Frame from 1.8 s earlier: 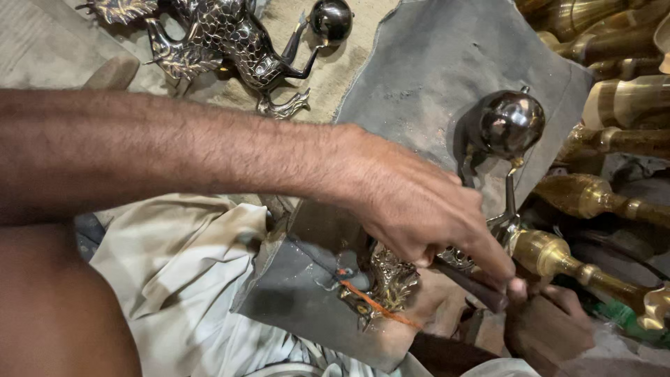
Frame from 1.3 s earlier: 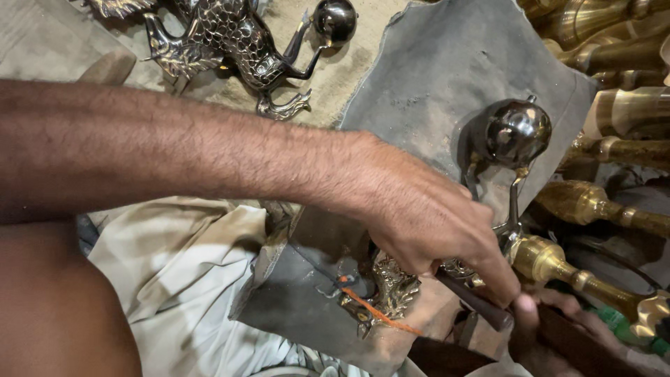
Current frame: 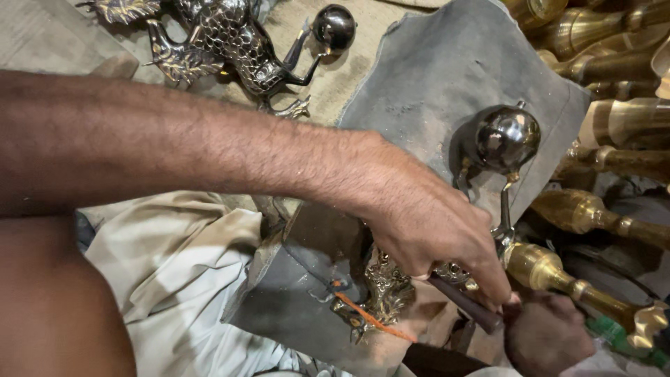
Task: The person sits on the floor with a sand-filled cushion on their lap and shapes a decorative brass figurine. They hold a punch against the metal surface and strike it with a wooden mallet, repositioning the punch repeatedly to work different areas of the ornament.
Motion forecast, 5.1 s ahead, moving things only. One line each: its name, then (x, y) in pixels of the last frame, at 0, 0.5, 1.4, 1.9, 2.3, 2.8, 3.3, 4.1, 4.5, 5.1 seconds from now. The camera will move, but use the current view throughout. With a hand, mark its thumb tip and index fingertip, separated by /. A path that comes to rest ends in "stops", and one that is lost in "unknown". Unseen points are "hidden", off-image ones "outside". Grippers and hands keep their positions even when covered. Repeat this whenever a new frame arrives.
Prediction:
dark metal punch: (465, 303) (475, 299) (478, 304) (473, 305) (468, 307) (470, 308) (467, 307) (481, 320) (467, 318) (427, 226)
wooden mallet: (546, 335) (522, 330) (570, 355) (510, 327) (551, 352) (536, 336) (553, 364) (513, 319) (508, 321) (540, 189)
left hand: (435, 272)/(515, 321) (450, 294)/(540, 322) (439, 273)/(506, 309) (440, 272)/(498, 315) (432, 270)/(495, 315) (439, 284)/(513, 334) (440, 278)/(511, 327) (449, 329)/(509, 332) (427, 298)/(483, 325) (432, 257)/(435, 194)
right hand: (517, 303)/(548, 305) (485, 297)/(500, 309) (483, 308)/(491, 301) (470, 308)/(462, 291) (473, 301)/(475, 323) (486, 314)/(509, 303) (483, 313)/(530, 302) (466, 297)/(492, 305) (468, 301)/(494, 303) (556, 266)/(582, 219)

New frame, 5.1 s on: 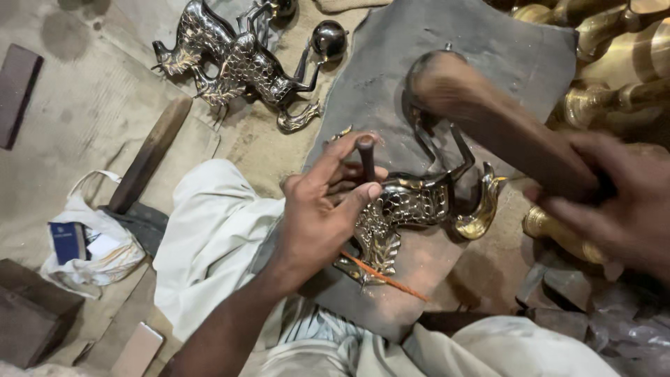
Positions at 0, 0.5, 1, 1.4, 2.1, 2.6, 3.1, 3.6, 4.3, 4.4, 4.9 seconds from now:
dark metal punch: (367, 161) (383, 167) (370, 164) (370, 162) (369, 162) (370, 172) (384, 183) (381, 182) (376, 172) stops
wooden mallet: (508, 128) (435, 119) (435, 105) (414, 86) (468, 73) (420, 127) (425, 111) (431, 130) (428, 106) (494, 85) (424, 125)
left hand: (378, 187)/(369, 134) (379, 188)/(381, 143) (363, 189)/(357, 134) (371, 187)/(357, 138) (374, 187)/(358, 138) (375, 189)/(367, 155) (373, 203)/(377, 154) (366, 203)/(378, 172) (373, 191)/(364, 146) (375, 192)/(365, 144) (375, 193)/(372, 161)
right hand: (538, 201)/(556, 148) (528, 170)/(507, 101) (533, 172)/(526, 100) (519, 151)/(518, 91) (512, 158)/(510, 87) (544, 173)/(521, 126) (514, 156)/(503, 84) (540, 166)/(505, 104) (525, 150)/(517, 104) (513, 168)/(516, 128) (527, 170)/(520, 122)

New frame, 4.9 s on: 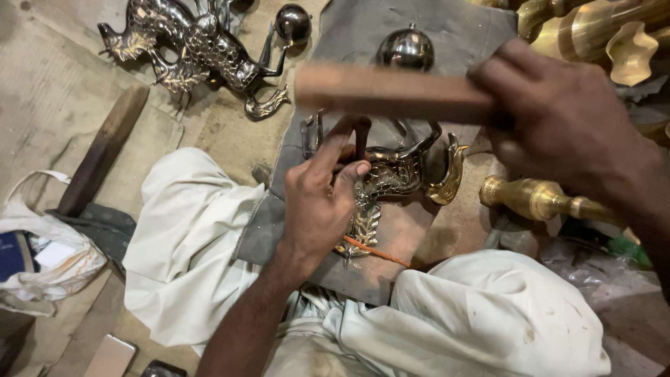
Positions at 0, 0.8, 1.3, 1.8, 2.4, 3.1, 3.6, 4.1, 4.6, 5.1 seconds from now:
dark metal punch: (361, 139) (364, 152) (368, 132) (375, 128) (378, 123) (378, 123) (380, 128) (405, 123) (410, 135) (411, 131)
wooden mallet: (400, 94) (399, 117) (410, 72) (494, 45) (427, 84) (460, 62) (436, 108) (518, 104) (561, 94) (513, 82)
left hand: (360, 158)/(358, 125) (352, 166)/(364, 131) (369, 159)/(366, 109) (380, 157)/(379, 107) (383, 153)/(381, 101) (380, 156)/(382, 105) (378, 156)/(384, 106) (401, 156)/(409, 101) (396, 163)/(427, 116) (400, 163)/(421, 110)
right hand: (491, 129)/(484, 85) (486, 145)/(475, 98) (467, 117)/(471, 64) (481, 105)/(507, 40) (481, 129)/(489, 89) (482, 138)/(500, 80) (501, 163)/(499, 121) (531, 164)/(547, 112) (533, 149)/(553, 92) (522, 140)/(542, 102)

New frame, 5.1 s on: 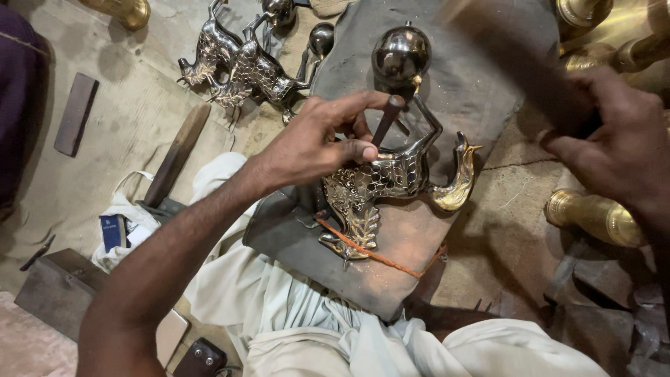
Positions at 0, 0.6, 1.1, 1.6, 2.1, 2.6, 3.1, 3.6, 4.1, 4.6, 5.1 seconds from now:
dark metal punch: (385, 123) (386, 119) (373, 117) (335, 207) (336, 204) (337, 197) (343, 177) (346, 180) (342, 191) (370, 162) (366, 161)
wooden mallet: (521, 65) (485, 97) (494, 102) (382, 168) (383, 169) (366, 171) (353, 142) (369, 150) (384, 160) (433, 130) (468, 104)
left hand: (375, 156)/(396, 101) (375, 146)/(390, 96) (370, 148)/(380, 93) (358, 196)/(343, 183) (362, 196)/(345, 178) (360, 188)/(345, 173) (360, 186)/(344, 174) (353, 187)/(351, 176) (361, 190)/(349, 164) (354, 179)/(373, 149) (361, 181)/(367, 147)
right hand: (541, 132)/(562, 85) (542, 154)/(544, 102) (521, 173)/(538, 132) (480, 178)/(489, 158) (491, 176)/(470, 149) (473, 160)/(448, 129) (464, 173)/(458, 111) (483, 176)/(469, 144) (488, 189)/(473, 144) (499, 166)/(510, 122) (525, 146)/(537, 123)

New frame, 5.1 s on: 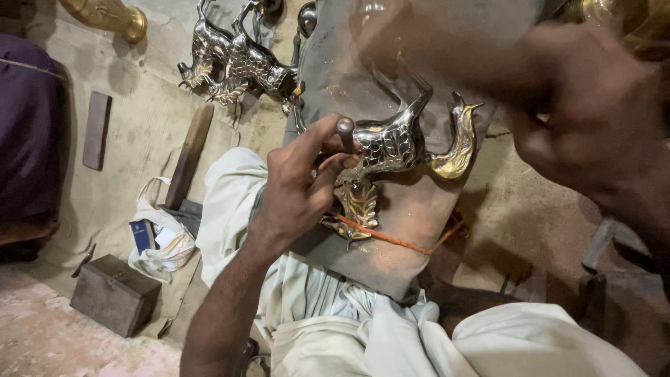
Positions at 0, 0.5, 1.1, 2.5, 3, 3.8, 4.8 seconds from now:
dark metal punch: (347, 135) (347, 144) (351, 134) (339, 145) (354, 125) (351, 114) (350, 117)
wooden mallet: (450, 58) (437, 101) (453, 83) (417, 102) (460, 77) (465, 29) (462, 81)
left hand: (345, 158)/(344, 120) (335, 157)/(352, 120) (340, 154)/(351, 117) (347, 164)/(331, 127) (344, 145)/(363, 102) (343, 138)/(351, 86) (340, 138)/(355, 91)
right hand: (522, 96)/(528, 66) (538, 106)/(542, 57) (543, 111)/(532, 68) (537, 97)/(506, 65) (506, 137)/(514, 72) (541, 124)/(536, 76) (524, 144)/(521, 101)

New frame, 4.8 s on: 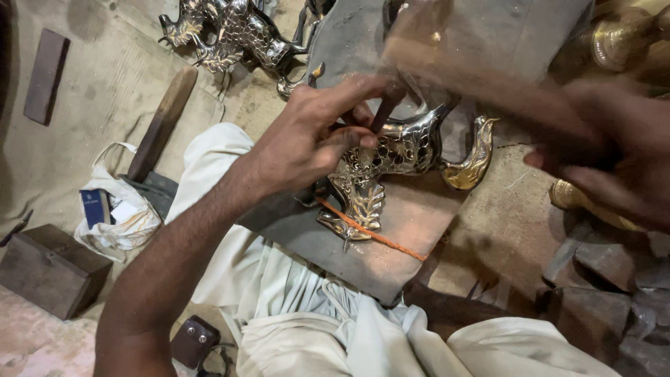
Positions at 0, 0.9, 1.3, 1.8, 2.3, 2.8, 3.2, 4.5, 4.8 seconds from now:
dark metal punch: (383, 112) (380, 115) (383, 119) (416, 127) (412, 133) (420, 136) (420, 133) stops
wooden mallet: (492, 92) (567, 79) (606, 81) (575, 119) (601, 143) (605, 163) (615, 210) (596, 214) (550, 174)
left hand: (365, 133)/(396, 84) (355, 138)/(387, 86) (364, 146)/(390, 98) (388, 142)/(436, 111) (387, 134)/(439, 126) (382, 142)/(437, 122) (387, 138)/(442, 114) stops
right hand: (544, 166)/(549, 123) (556, 175)/(576, 154) (554, 170)/(563, 134) (530, 191)/(588, 161) (549, 219)/(571, 192) (536, 211)/(591, 185) (537, 213)/(595, 181) (538, 206)/(609, 171) (507, 223)/(562, 180)

